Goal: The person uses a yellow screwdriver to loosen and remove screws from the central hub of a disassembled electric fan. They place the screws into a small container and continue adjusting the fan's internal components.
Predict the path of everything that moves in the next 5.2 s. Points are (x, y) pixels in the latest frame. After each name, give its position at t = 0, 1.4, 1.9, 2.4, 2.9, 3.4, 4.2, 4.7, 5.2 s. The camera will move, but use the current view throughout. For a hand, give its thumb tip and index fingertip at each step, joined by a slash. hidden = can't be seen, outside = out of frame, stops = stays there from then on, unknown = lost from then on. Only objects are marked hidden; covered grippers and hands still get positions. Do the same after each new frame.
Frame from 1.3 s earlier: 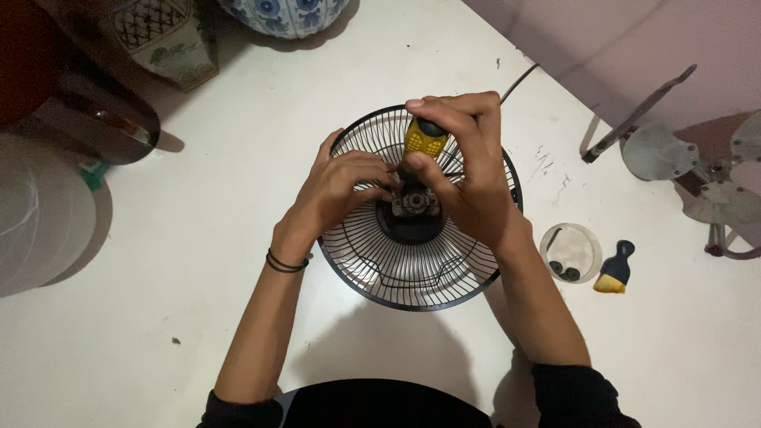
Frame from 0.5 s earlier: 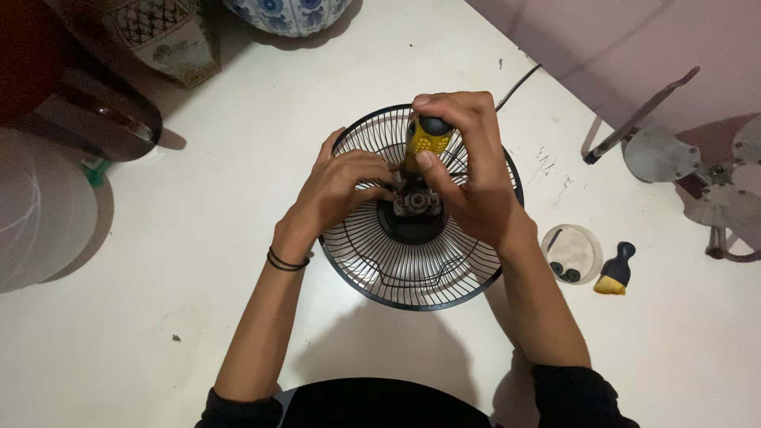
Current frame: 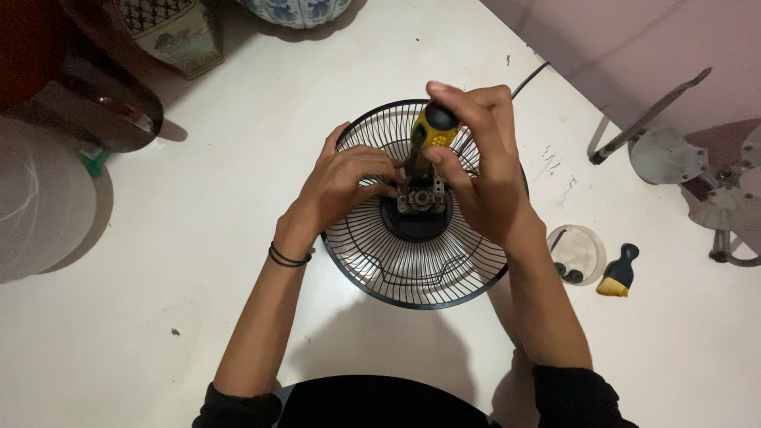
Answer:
yellow and black screwdriver: (427, 143) (424, 152) (424, 148) (423, 148) (428, 151) (428, 154) (415, 159) (414, 152) (416, 150)
right hand: (425, 149)/(435, 93) (407, 162)/(425, 116) (422, 157)/(426, 109) (427, 151)/(429, 110) (421, 156)/(430, 110) (406, 161)/(425, 120) (396, 170)/(406, 130) (412, 160)/(412, 120) (414, 159)/(416, 116)

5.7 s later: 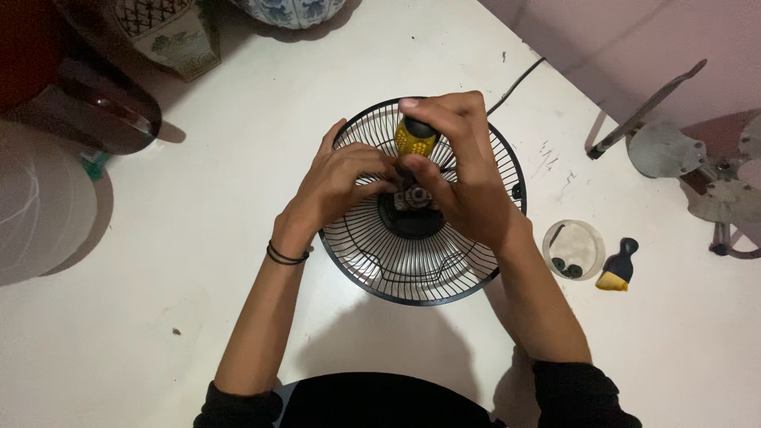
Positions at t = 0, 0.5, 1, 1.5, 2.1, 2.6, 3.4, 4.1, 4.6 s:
right hand: (403, 160)/(408, 112) (398, 165)/(411, 117) (409, 154)/(409, 109) (404, 158)/(414, 105) (395, 165)/(406, 110) (387, 168)/(405, 120) (399, 158)/(404, 107) (406, 157)/(409, 115) (408, 152)/(412, 100)

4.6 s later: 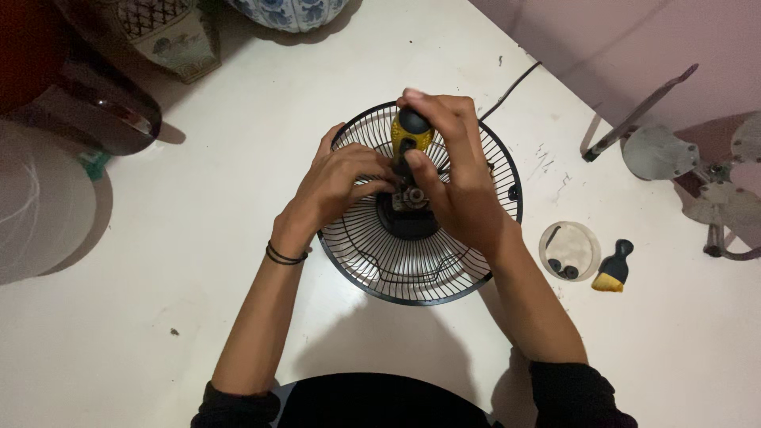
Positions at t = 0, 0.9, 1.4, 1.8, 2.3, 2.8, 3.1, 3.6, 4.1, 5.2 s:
right hand: (405, 153)/(410, 103) (402, 162)/(410, 114) (400, 156)/(410, 108) (395, 160)/(413, 109) (388, 171)/(402, 115) (402, 155)/(412, 105) (393, 160)/(408, 107) (390, 159)/(413, 105) (394, 166)/(412, 110) (400, 156)/(412, 110)

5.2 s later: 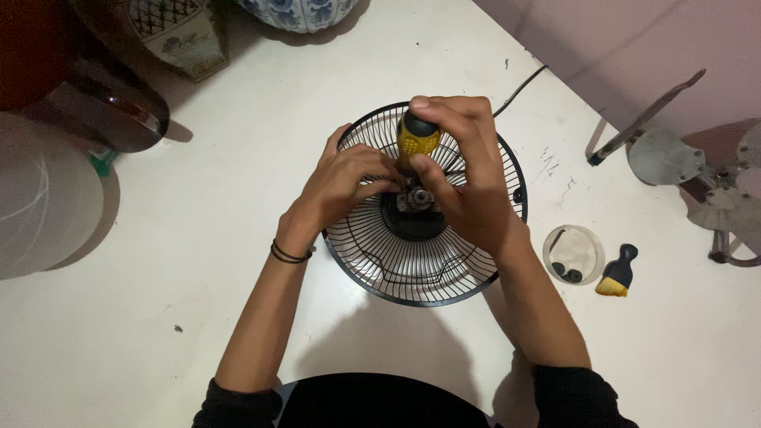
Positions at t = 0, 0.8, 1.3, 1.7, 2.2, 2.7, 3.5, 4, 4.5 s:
right hand: (408, 157)/(420, 111) (405, 163)/(411, 116) (404, 164)/(413, 115) (413, 156)/(415, 110) (410, 157)/(430, 103) (398, 166)/(426, 109) (392, 168)/(423, 105) (404, 162)/(422, 112) (409, 157)/(423, 108)

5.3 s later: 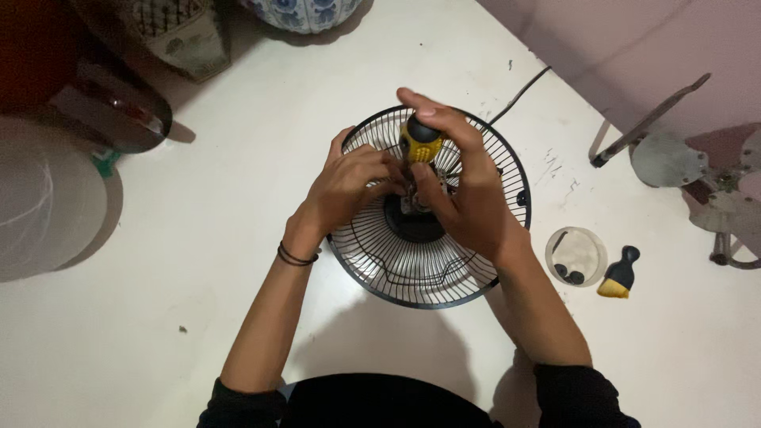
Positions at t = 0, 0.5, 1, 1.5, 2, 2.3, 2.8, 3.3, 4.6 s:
yellow and black screwdriver: (419, 147) (415, 151) (414, 155) (413, 157) (413, 148) (414, 148) (416, 138) (423, 127) (531, 115)
left hand: (396, 190)/(399, 187) (395, 191)/(400, 185) (395, 191)/(401, 188) (395, 188)/(403, 182) (398, 186)/(402, 186) (400, 189)/(403, 184) (403, 189)/(402, 187) (408, 191)/(405, 183) (442, 198)/(444, 195)
right hand: (414, 163)/(420, 118) (402, 167)/(422, 120) (402, 170)/(419, 122) (393, 175)/(416, 125) (408, 162)/(426, 110) (405, 168)/(419, 116) (419, 150)/(426, 103) (409, 142)/(435, 89) (546, 87)/(594, 34)

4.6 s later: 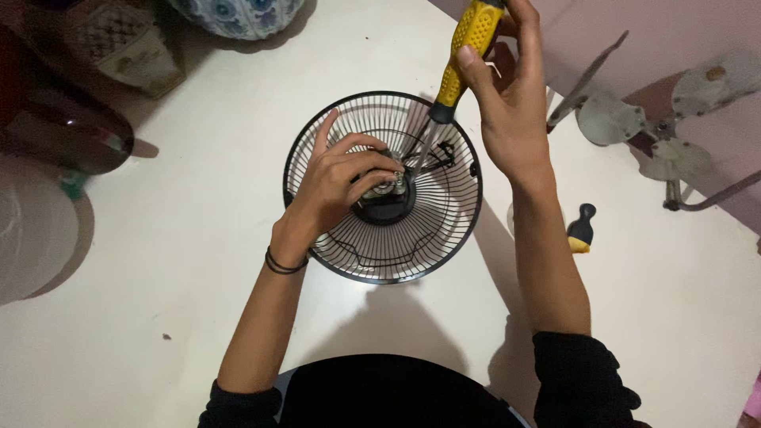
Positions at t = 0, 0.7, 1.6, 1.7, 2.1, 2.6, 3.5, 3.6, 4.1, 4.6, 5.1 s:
yellow and black screwdriver: (453, 86) (517, 147) (484, 188) (484, 187) (481, 188) (468, 183) stops
long dark screw: hidden (452, 178) (479, 196) (480, 193) (480, 190) (507, 171) (551, 207) (549, 208) (537, 204) (538, 212) (534, 211)
left hand: (392, 177)/(394, 174) (460, 161)/(461, 161) (491, 175)/(486, 172) (490, 175)/(484, 173) (487, 174)/(482, 172) (509, 164)/(502, 162) (552, 194)/(550, 185) (551, 195)/(549, 185) (535, 223)/(537, 203) (527, 219)/(536, 204) (531, 225)/(531, 211)
right hand: (465, 59)/(498, 7) (528, 113)/(537, 78) (483, 164)/(499, 140) (481, 164)/(500, 139) (487, 165)/(501, 141) (511, 159)/(503, 147) (554, 203)/(548, 185) (552, 208)/(547, 186) (550, 197)/(550, 194) (549, 207)/(551, 201) (543, 207)/(546, 200)

